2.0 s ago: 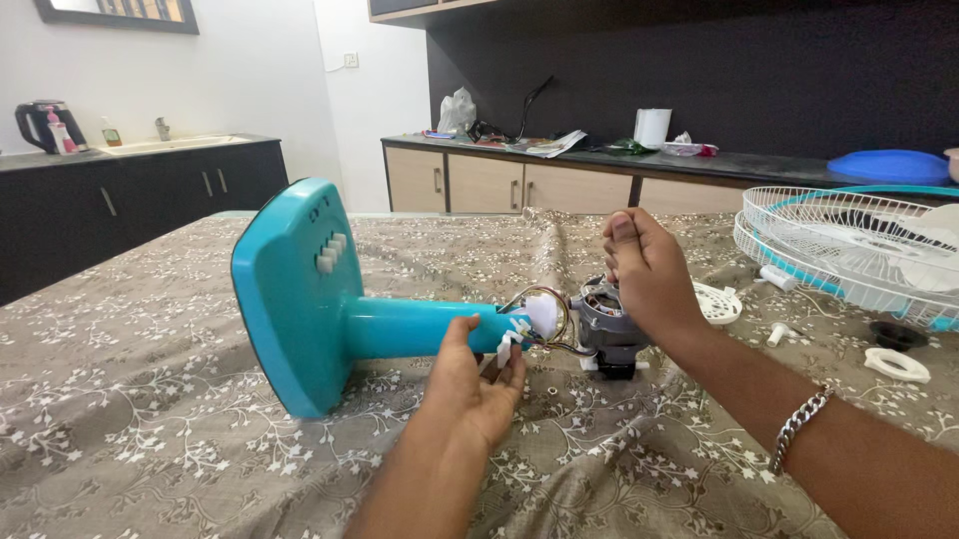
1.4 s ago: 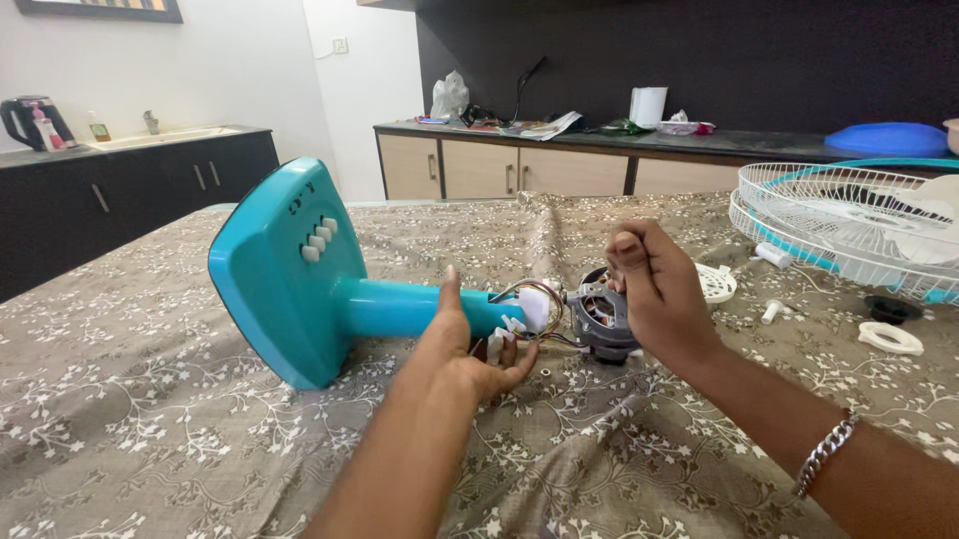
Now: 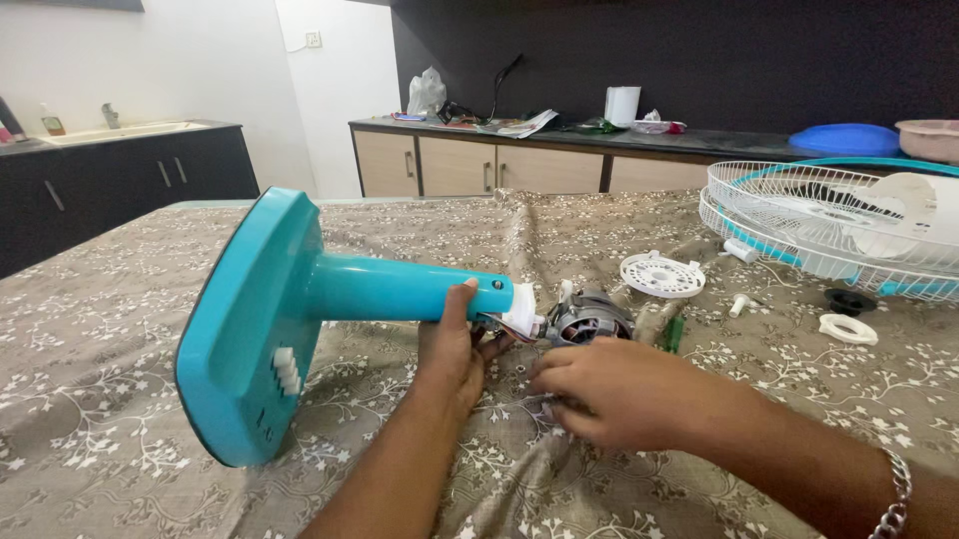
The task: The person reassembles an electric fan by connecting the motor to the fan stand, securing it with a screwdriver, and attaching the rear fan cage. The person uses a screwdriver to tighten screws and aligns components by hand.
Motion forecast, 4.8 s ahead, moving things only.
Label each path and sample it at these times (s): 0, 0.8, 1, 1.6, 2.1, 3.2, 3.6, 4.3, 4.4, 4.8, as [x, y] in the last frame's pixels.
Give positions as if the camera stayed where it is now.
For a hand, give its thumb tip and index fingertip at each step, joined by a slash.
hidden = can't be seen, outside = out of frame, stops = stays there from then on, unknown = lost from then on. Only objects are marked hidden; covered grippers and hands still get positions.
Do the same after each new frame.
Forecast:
teal fan stand with base: [318, 296] [312, 283] [312, 282] [312, 279] stops
metal fan motor: [589, 322] [604, 333] [604, 332] [576, 340] stops
right hand: [552, 417]/[535, 394] [542, 408]/[528, 404] [546, 413]/[524, 406] [577, 249]/[574, 250] [540, 288]/[535, 278] [622, 229]/[609, 257] [660, 356]/[650, 345] [677, 372]/[673, 371] [680, 374]/[687, 371] [605, 272]/[597, 263]

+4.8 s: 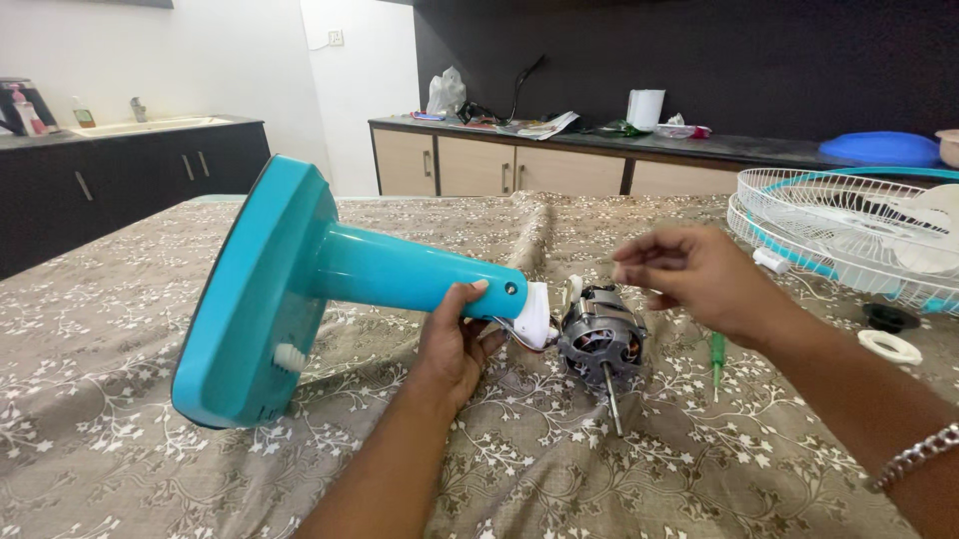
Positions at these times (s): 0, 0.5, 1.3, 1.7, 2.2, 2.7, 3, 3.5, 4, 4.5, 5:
small metal nut: [617, 269] [513, 288] [513, 284] [512, 289] [512, 288] [512, 288] [512, 288] [516, 290] [514, 293] [513, 291] hidden
right hand: [628, 276]/[620, 266] [520, 289]/[518, 278] [521, 288]/[512, 274] [511, 301]/[526, 286] [500, 302]/[513, 269] [500, 302]/[510, 267] [512, 303]/[500, 265] [493, 310]/[511, 267] [509, 302]/[508, 271] [520, 305]/[502, 267] [503, 301]/[508, 271]

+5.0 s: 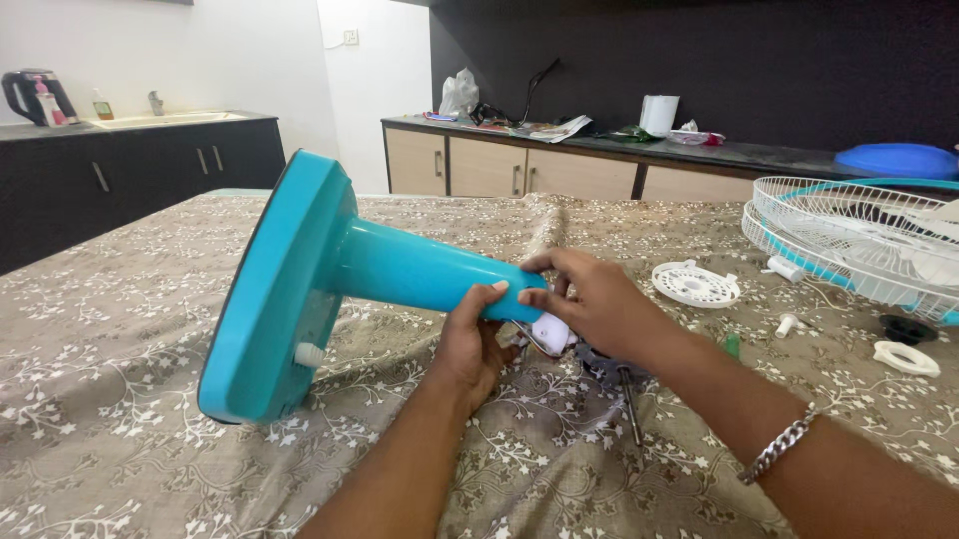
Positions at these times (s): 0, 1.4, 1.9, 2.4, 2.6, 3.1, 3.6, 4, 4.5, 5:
teal fan stand with base: [343, 265] [341, 268] [341, 268] [349, 264] [340, 271] [363, 235] [342, 305] [377, 290] stops
metal fan motor: [611, 365] [611, 365] [611, 365] [620, 327] [618, 320] [650, 332] [649, 322] [647, 335] [638, 344] [658, 309]
small metal nut: hidden [528, 292] [535, 296] [527, 283] [524, 270] hidden hidden hidden hidden hidden
left hand: [496, 289]/[508, 281] [495, 288]/[505, 282] [503, 289]/[510, 279] [497, 276]/[486, 265] [486, 270]/[484, 267] [498, 264]/[495, 254] [472, 269]/[491, 266] [495, 279]/[499, 295] [502, 292]/[507, 308] [496, 292]/[516, 311]
right hand: [521, 301]/[525, 272] [532, 308]/[521, 274] [573, 348]/[544, 282] [629, 395]/[602, 382] [640, 354]/[619, 350] [690, 254]/[658, 283] [651, 239]/[610, 253] [627, 256]/[602, 275] [601, 272]/[599, 284] [565, 326]/[564, 306]

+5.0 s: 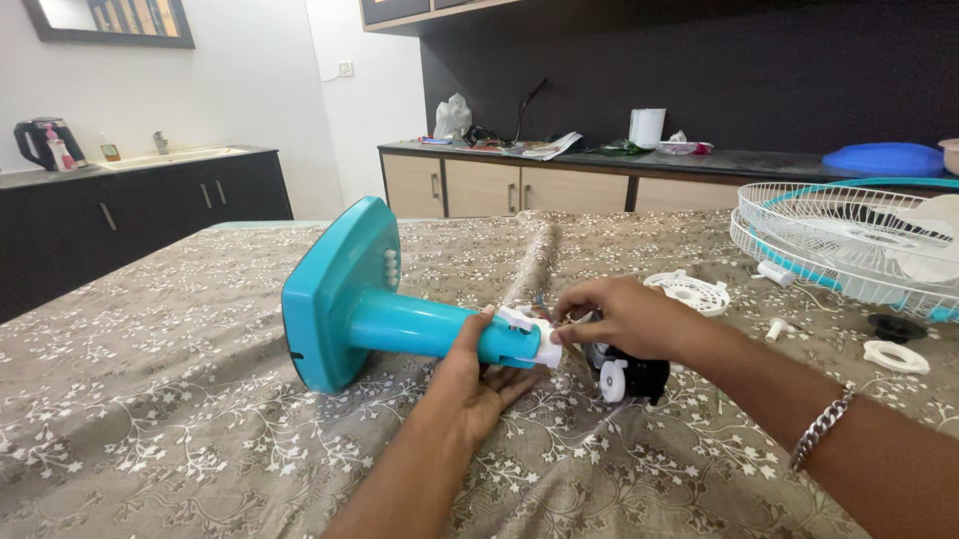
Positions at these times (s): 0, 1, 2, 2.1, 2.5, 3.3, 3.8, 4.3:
teal fan stand with base: [375, 316] [372, 315] [370, 313] [370, 312] [369, 311] [372, 305] [374, 291] [374, 297]
green screwdriver: hidden hidden [546, 310] [546, 314] [529, 323] [565, 284] [572, 309] [564, 321]
left hand: [486, 312]/[509, 329] [482, 315]/[494, 321] [495, 312]/[501, 319] [493, 312]/[502, 320] [496, 319]/[500, 322] [496, 323]/[501, 323] [498, 328]/[507, 319] [496, 330]/[507, 303]
right hand: [555, 343]/[554, 323] [646, 307]/[674, 314] [539, 342]/[548, 325] [538, 346]/[549, 328] [523, 350]/[535, 335] [579, 266]/[566, 271] [559, 316]/[552, 263] [547, 328]/[534, 297]

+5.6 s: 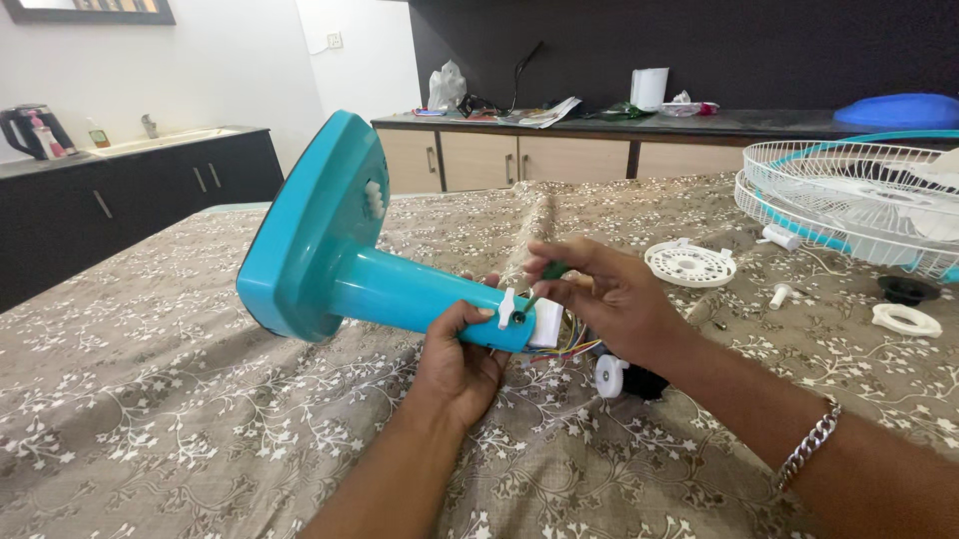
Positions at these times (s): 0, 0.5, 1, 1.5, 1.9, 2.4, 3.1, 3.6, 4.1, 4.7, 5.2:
green screwdriver: [545, 280] [550, 282] [547, 281] [541, 263] [530, 269] [537, 268] stops
left hand: [483, 312]/[471, 277] [486, 308]/[494, 274] [484, 301]/[494, 279] [483, 296]/[488, 280] [482, 297]/[488, 280] stops
right hand: [549, 290]/[531, 241] [539, 298]/[520, 254] [540, 293]/[530, 251] [544, 274]/[533, 235] [533, 286]/[512, 233] [529, 288]/[533, 243] [542, 278]/[536, 241] [548, 279]/[521, 227] [536, 270]/[524, 234] [544, 275]/[518, 225] [534, 279]/[527, 247]

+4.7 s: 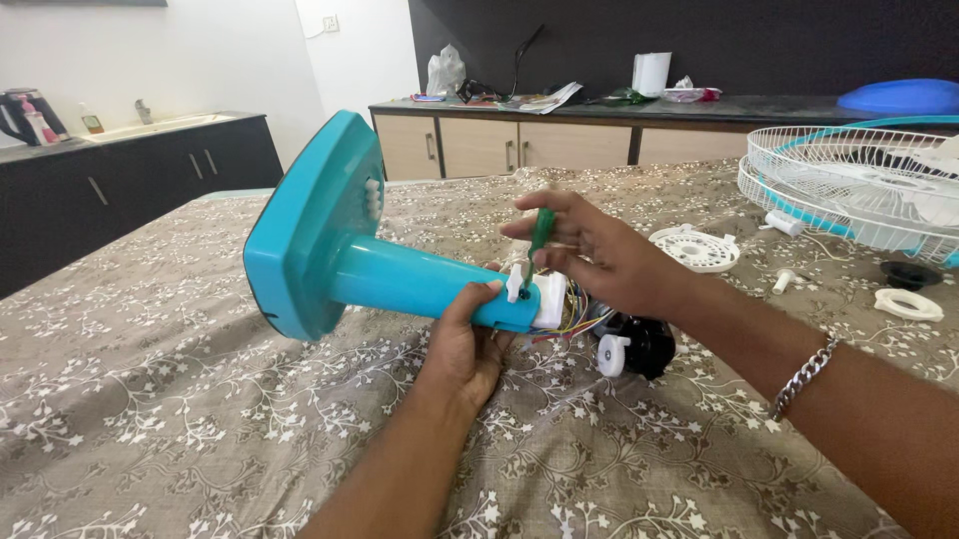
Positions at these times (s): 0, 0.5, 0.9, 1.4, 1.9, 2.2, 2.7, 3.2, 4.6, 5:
teal fan stand with base: [352, 265] [350, 269] [348, 266] [349, 266] [350, 266] [350, 269] [349, 274] [364, 278] [338, 288] [339, 290]
green screwdriver: [539, 241] [540, 248] [535, 241] [537, 240] [535, 240] [537, 243] [555, 244] [756, 209] hidden hidden
left hand: [491, 285]/[495, 270] [490, 287]/[495, 273] [490, 283]/[494, 274] [489, 286]/[493, 273] [489, 284]/[491, 281] [489, 287]/[489, 280] [484, 283]/[484, 283] [484, 279]/[488, 286] [468, 285]/[478, 287] [471, 288]/[479, 289]
right hand: [548, 262]/[524, 211] [539, 265]/[532, 234] [534, 258]/[538, 222] [540, 245]/[523, 202] [539, 253]/[527, 230] [536, 252]/[536, 227] [545, 248]/[554, 233] [750, 174]/[739, 177] [596, 257]/[604, 267] [548, 275]/[568, 266]

